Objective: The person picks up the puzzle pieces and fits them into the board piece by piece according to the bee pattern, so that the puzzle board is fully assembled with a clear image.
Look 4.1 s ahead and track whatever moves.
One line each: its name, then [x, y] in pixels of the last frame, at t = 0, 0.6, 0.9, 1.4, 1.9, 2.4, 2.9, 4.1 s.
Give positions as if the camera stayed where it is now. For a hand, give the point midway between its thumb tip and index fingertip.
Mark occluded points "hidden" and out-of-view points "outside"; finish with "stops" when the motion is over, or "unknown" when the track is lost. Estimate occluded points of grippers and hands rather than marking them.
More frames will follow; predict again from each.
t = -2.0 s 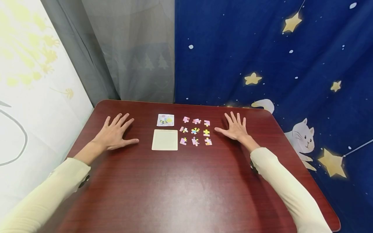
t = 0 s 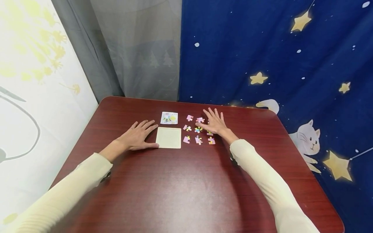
pink corner puzzle piece: [190, 118] [190, 118] [190, 118] [190, 118] [188, 119] [188, 119] [186, 119] [176, 125]

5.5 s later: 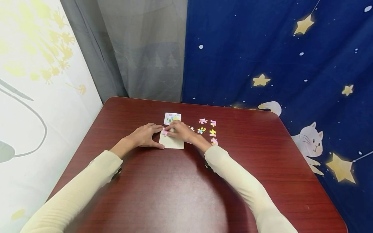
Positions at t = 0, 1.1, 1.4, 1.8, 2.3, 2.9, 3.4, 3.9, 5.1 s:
right hand: [162, 132] [163, 132] [162, 132] [163, 131] [170, 127] [183, 123] [192, 121] [198, 121] [193, 122]

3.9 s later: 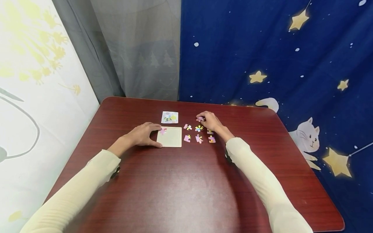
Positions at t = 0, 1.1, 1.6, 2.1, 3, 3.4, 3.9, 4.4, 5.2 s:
pink edge puzzle piece: [200, 119] [196, 120] [191, 121] [186, 124] [176, 128] [172, 130] stops
right hand: [195, 119] [191, 120] [186, 121] [181, 123] [171, 128] [168, 129] [165, 131] stops

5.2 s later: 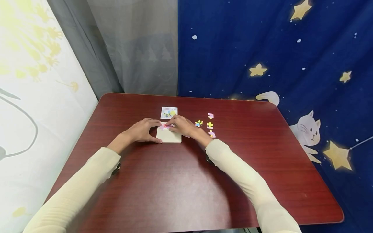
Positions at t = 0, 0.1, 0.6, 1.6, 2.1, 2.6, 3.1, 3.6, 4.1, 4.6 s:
right hand: [163, 127] [163, 127] [170, 123] [188, 116] [196, 114] [203, 114] [206, 115] stops

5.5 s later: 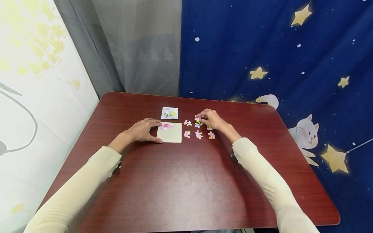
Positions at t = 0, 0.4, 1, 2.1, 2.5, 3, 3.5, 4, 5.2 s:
pink corner puzzle piece with yellow tab: [198, 118] [192, 119] [184, 123] [176, 127] stops
right hand: [195, 118] [189, 119] [182, 123] [173, 127] [173, 127] [172, 128] [171, 128] [173, 126] [183, 124]

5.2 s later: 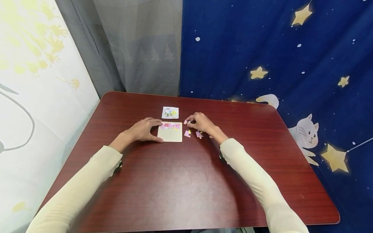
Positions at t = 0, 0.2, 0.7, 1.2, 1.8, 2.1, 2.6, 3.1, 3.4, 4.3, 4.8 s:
pink puzzle piece with bee stripes: [188, 122] [188, 122] [186, 122] [181, 124] [174, 126] [170, 127] [165, 129] stops
right hand: [183, 123] [183, 123] [181, 123] [177, 125] [171, 127] [167, 128] [161, 129] stops

